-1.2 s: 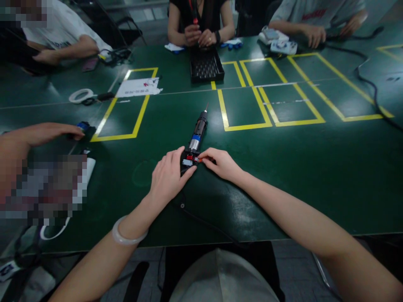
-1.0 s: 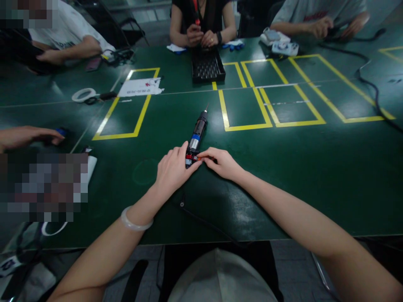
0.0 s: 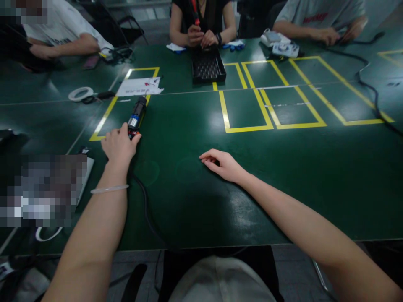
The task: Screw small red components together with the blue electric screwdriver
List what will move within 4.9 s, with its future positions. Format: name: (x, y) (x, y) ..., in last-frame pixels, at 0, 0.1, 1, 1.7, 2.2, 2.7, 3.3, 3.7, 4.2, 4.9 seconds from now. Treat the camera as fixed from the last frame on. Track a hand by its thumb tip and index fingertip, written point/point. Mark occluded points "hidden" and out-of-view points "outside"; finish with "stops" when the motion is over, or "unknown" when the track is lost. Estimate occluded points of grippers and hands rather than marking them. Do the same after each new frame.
small red switch component: (135, 133) (133, 132) (195, 153) (201, 162) stops
left hand: (143, 133)/(128, 126) (139, 132)/(127, 126) (196, 155)/(196, 151) (201, 166)/(200, 163) (200, 165)/(200, 161) (199, 165)/(200, 160) (201, 163)/(201, 161) (198, 158)/(201, 160) (201, 164)/(202, 160) (195, 158)/(195, 157)

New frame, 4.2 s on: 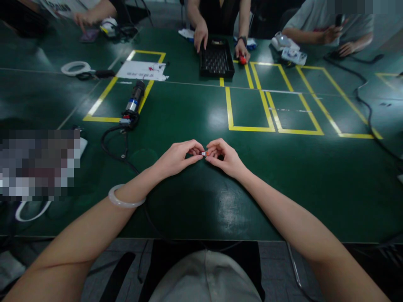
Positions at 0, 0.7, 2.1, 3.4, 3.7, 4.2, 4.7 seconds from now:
black and blue electric screwdriver: (132, 104) (132, 104) (172, 118) (208, 134) (208, 134) (203, 131) (158, 108)
small red switch component: (204, 154) (205, 156) (205, 152) (203, 152) (200, 152) (192, 145) (151, 123)
left hand: (203, 157)/(204, 154) (198, 151)/(197, 150) (172, 141)/(160, 138) (203, 161)/(192, 150) (205, 153)/(194, 134) (194, 148)/(189, 134) (159, 123)/(146, 114)
right hand: (206, 159)/(207, 150) (206, 160)/(206, 155) (207, 156)/(209, 151) (206, 156)/(207, 153) (210, 154)/(203, 153) (211, 154)/(201, 142) (211, 155)/(202, 147)

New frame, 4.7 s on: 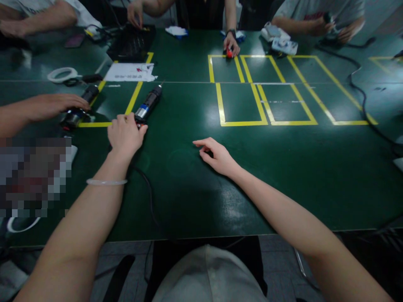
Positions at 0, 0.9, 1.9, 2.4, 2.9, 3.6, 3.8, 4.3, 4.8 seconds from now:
black and blue electric screwdriver: (144, 109) (124, 106) (124, 106) (124, 106) (124, 106) (128, 107) (129, 107) (176, 120) (198, 133)
small red switch component: (141, 125) (136, 114) (196, 154) (195, 152) (199, 151) (198, 149) (198, 150) (200, 148) (200, 153)
left hand: (148, 124)/(135, 116) (140, 118)/(139, 113) (198, 155)/(196, 153) (197, 156)/(195, 150) (191, 152)/(192, 145) (132, 128)/(119, 124) (134, 130)/(122, 124) (174, 146)/(165, 132) (195, 161)/(188, 148)
right hand: (203, 153)/(192, 145) (203, 154)/(193, 147) (197, 157)/(198, 152) (197, 157)/(198, 151) (200, 154)/(200, 150) (199, 154)/(201, 149) (199, 154)/(201, 149) (202, 152)/(202, 147) (201, 157)/(203, 154)

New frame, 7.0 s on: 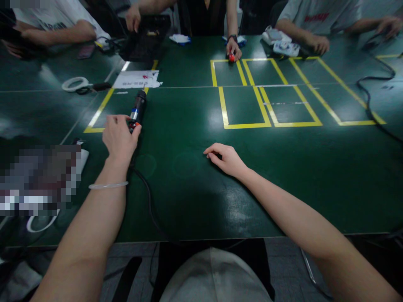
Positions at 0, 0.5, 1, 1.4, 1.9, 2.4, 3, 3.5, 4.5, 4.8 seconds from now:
black and blue electric screwdriver: (135, 114) (137, 113) (137, 113) (137, 113) (137, 113) (137, 113) (137, 112) (162, 120) (201, 136) (201, 136)
small red switch component: (137, 125) (149, 123) (198, 159) (202, 154) (201, 153) (202, 153) (202, 153) (203, 151) (202, 154) (201, 154)
left hand: (141, 126)/(129, 118) (150, 125)/(152, 123) (200, 152)/(204, 142) (202, 154)/(203, 156) (202, 156)/(200, 151) (192, 148)/(192, 144) (143, 134)/(131, 130) (166, 143)/(155, 135) (196, 162)/(190, 151) (198, 164)/(191, 150)
right hand: (210, 155)/(204, 156) (209, 154)/(204, 156) (198, 161)/(200, 157) (201, 158)/(201, 152) (202, 158)/(203, 151) stops

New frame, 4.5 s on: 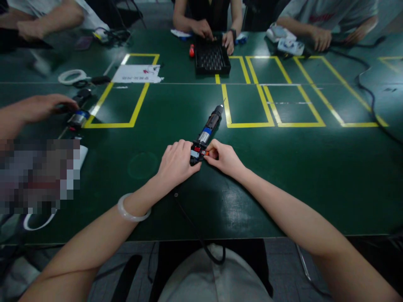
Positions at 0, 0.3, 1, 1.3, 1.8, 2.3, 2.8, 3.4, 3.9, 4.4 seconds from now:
black and blue electric screwdriver: (205, 134) (206, 135) (204, 133) (193, 129) (146, 109) (136, 110) stops
small red switch component: (204, 153) (203, 153) (199, 150) (188, 145) (144, 125) (137, 123) (185, 143) (203, 155) stops
left hand: (197, 161)/(192, 149) (200, 163)/(193, 149) (200, 152)/(191, 139) (190, 147)/(181, 133) (152, 125)/(134, 117) (142, 125)/(133, 122) (186, 140)/(191, 135) (202, 148)/(203, 154) (207, 156)/(206, 157) (207, 157)/(205, 161)

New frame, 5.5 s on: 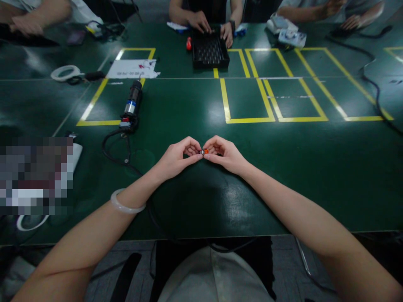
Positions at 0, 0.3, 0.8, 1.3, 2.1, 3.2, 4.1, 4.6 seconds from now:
black and blue electric screwdriver: (131, 106) (131, 106) (131, 106) (131, 106) (142, 108) (200, 129) (195, 128) (187, 124)
small red switch component: (203, 152) (203, 151) (204, 152) (203, 147) (203, 149) (202, 147) (194, 145) (184, 139)
left hand: (205, 156)/(201, 152) (204, 157)/(202, 149) (204, 155)/(201, 150) (172, 130)/(171, 122) (149, 131)/(134, 127) (196, 156)/(187, 144) (199, 147)/(184, 121) (188, 141)/(177, 128)
right hand: (203, 158)/(205, 150) (204, 157)/(205, 149) (204, 160)/(204, 151) (204, 154)/(206, 149) (204, 154)/(205, 150) (205, 152)/(205, 150) (204, 153)/(194, 150) (207, 156)/(197, 141)

